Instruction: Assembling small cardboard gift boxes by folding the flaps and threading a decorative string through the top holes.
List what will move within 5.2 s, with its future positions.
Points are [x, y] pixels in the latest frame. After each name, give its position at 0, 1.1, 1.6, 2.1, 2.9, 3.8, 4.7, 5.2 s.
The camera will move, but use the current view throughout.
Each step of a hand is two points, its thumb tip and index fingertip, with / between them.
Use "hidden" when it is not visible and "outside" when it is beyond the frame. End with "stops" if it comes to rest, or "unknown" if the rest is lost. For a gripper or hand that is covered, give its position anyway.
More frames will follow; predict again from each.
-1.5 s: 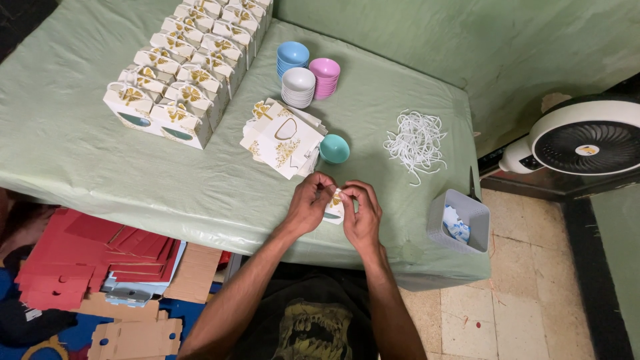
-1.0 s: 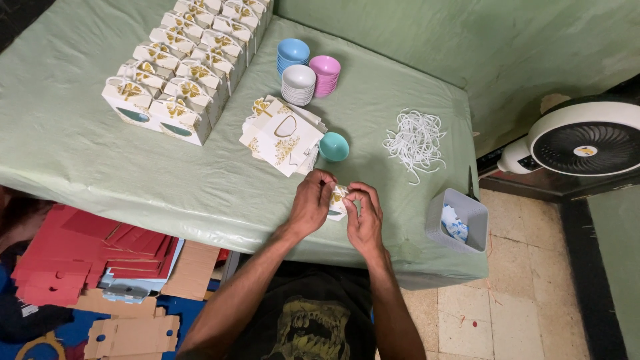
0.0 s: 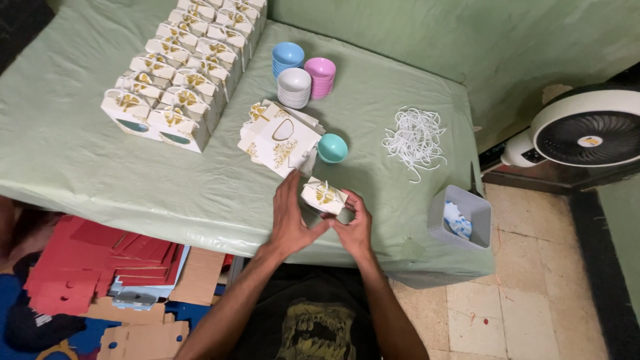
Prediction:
white and gold gift box with string handle: [323, 199] [227, 185] [226, 181] [227, 181] [228, 182] [227, 182] [230, 161] [146, 157]
stack of flat white and gold box blanks: [281, 138] [281, 138] [282, 134] [289, 135] [295, 139] [303, 138] stops
left hand: [331, 223]/[298, 172] [256, 195]/[197, 175] [257, 192]/[198, 174] [258, 193]/[198, 174] [259, 193]/[200, 175] [259, 192]/[200, 175] [253, 180]/[206, 159] [178, 176]/[120, 159]
right hand: [325, 219]/[344, 189] [277, 185]/[281, 160] [282, 170]/[275, 133] [270, 170]/[245, 132] [272, 167]/[252, 135] [274, 168]/[260, 137] [314, 203]/[337, 171] [319, 207]/[342, 179]

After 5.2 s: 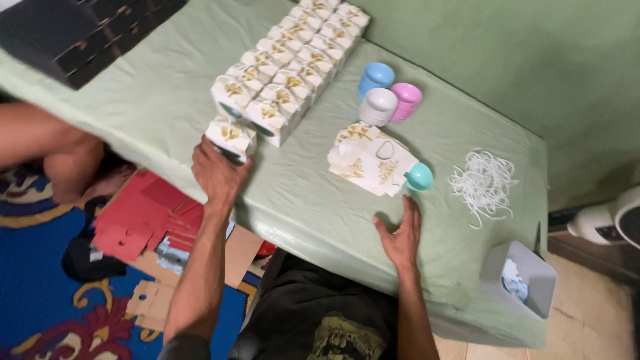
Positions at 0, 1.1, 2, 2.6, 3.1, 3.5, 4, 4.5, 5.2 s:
white and gold gift box with string handle: [231, 140] [223, 109] [237, 108] stops
stack of flat white and gold box blanks: [372, 160] [372, 160] [372, 160] [369, 125] [379, 140] [395, 134] stops
small teal bowl: [419, 177] [419, 177] [419, 177] [419, 177] [419, 177] [446, 139] [444, 130] [438, 135] [438, 135]
white and gold folding cardboard box: hidden hidden hidden hidden hidden hidden hidden [390, 145] [408, 181]
left hand: [251, 161]/[206, 136] [247, 132]/[196, 110] [328, 153]/[291, 118] [356, 132]/[331, 116] [372, 159]/[339, 133] [392, 180]/[364, 124] [384, 180]/[362, 127] [381, 178]/[358, 127] [396, 221]/[394, 156]
right hand: [375, 220]/[405, 197] [277, 162]/[278, 151] [384, 180]/[388, 169] [383, 158]/[405, 139] [406, 174]/[424, 159] [432, 165]/[456, 159] [432, 151]/[437, 147] [444, 154]/[454, 146] [417, 203]/[417, 201]

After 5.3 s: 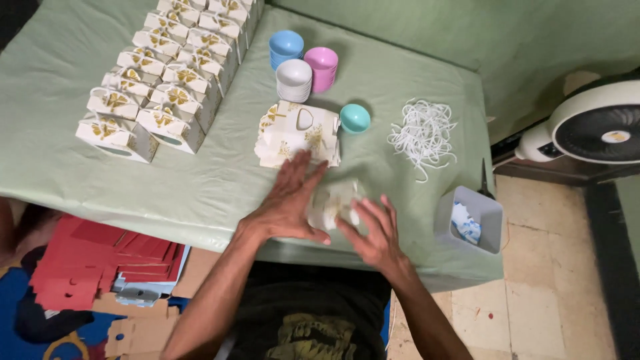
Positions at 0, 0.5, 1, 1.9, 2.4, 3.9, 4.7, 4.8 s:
white and gold folding cardboard box: [337, 204] [355, 187] [351, 192] [356, 195] [344, 195] [339, 199] [351, 213] [351, 212]
left hand: [330, 247]/[328, 164] [358, 223]/[341, 155] [351, 218]/[326, 164] [351, 215]/[339, 175] [342, 206]/[328, 170] [355, 232]/[323, 177] [348, 247]/[347, 191] [349, 246]/[345, 191]
right hand: [340, 227]/[336, 221] [347, 239]/[408, 187] [335, 222]/[377, 162] [359, 203]/[393, 166] [339, 218]/[362, 191] [352, 221]/[350, 187] [367, 199]/[372, 176] [361, 203]/[369, 177]

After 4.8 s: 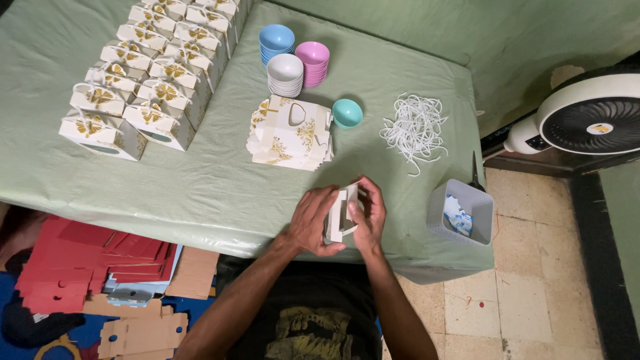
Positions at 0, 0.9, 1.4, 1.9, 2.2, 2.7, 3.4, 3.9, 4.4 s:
left hand: [343, 246]/[337, 193] [351, 235]/[343, 189] [351, 233]/[344, 188] [353, 232]/[340, 186] [355, 232]/[342, 190] [355, 230]/[351, 197] [354, 228]/[352, 198] [356, 227]/[344, 194] [355, 226]/[347, 193]
right hand: [353, 204]/[359, 180] [362, 213]/[353, 189] [359, 224]/[353, 191] [358, 200]/[341, 178] [354, 183]/[348, 179] [352, 191]/[350, 183] [355, 190]/[342, 177] [349, 187]/[339, 174] [358, 184]/[349, 170]

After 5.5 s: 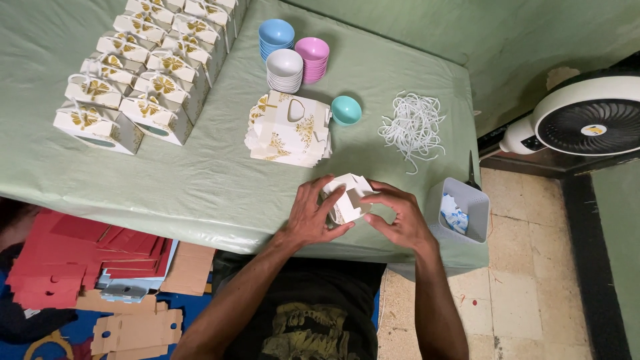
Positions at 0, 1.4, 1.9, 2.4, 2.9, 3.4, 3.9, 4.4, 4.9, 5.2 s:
left hand: [352, 222]/[345, 187] [352, 220]/[350, 189] [352, 220]/[349, 189] [349, 217]/[356, 193] [347, 217]/[353, 193] [347, 216]/[345, 181] [345, 217]/[344, 185] [344, 219]/[347, 188] [333, 221]/[342, 194] [333, 220]/[342, 195]
right hand: [367, 215]/[361, 205] [362, 205]/[357, 192] [360, 198]/[362, 189] [358, 198]/[362, 191] [360, 197]/[364, 191] [356, 204]/[362, 181] [352, 204]/[355, 185] [351, 196]/[357, 188] [347, 199]/[351, 180] [351, 192]/[352, 173]

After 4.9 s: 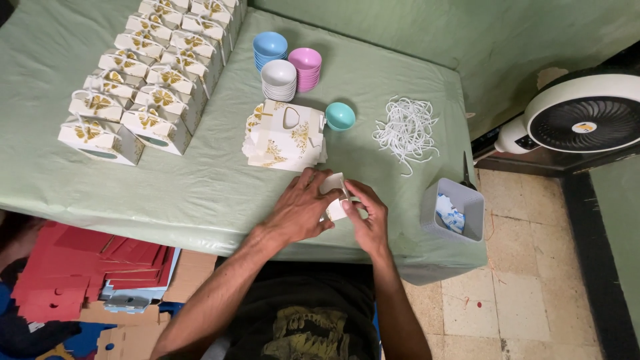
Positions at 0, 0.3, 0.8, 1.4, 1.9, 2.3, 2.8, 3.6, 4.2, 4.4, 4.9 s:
left hand: [331, 223]/[338, 196] [330, 223]/[339, 197] [330, 220]/[335, 192] [330, 221]/[335, 193] [331, 222]/[337, 194] [347, 200]/[340, 197] [343, 200]/[344, 197] [336, 220]/[335, 174] [331, 221]/[333, 178] stops
right hand: [344, 201]/[347, 182] [347, 195]/[348, 176] [340, 191]/[342, 169] [344, 178]/[339, 173] [340, 179]/[340, 169] [349, 176]/[344, 171] [354, 178]/[341, 167] [335, 184]/[340, 168] [332, 188]/[335, 166] [331, 189]/[335, 165] [336, 186]/[336, 171]

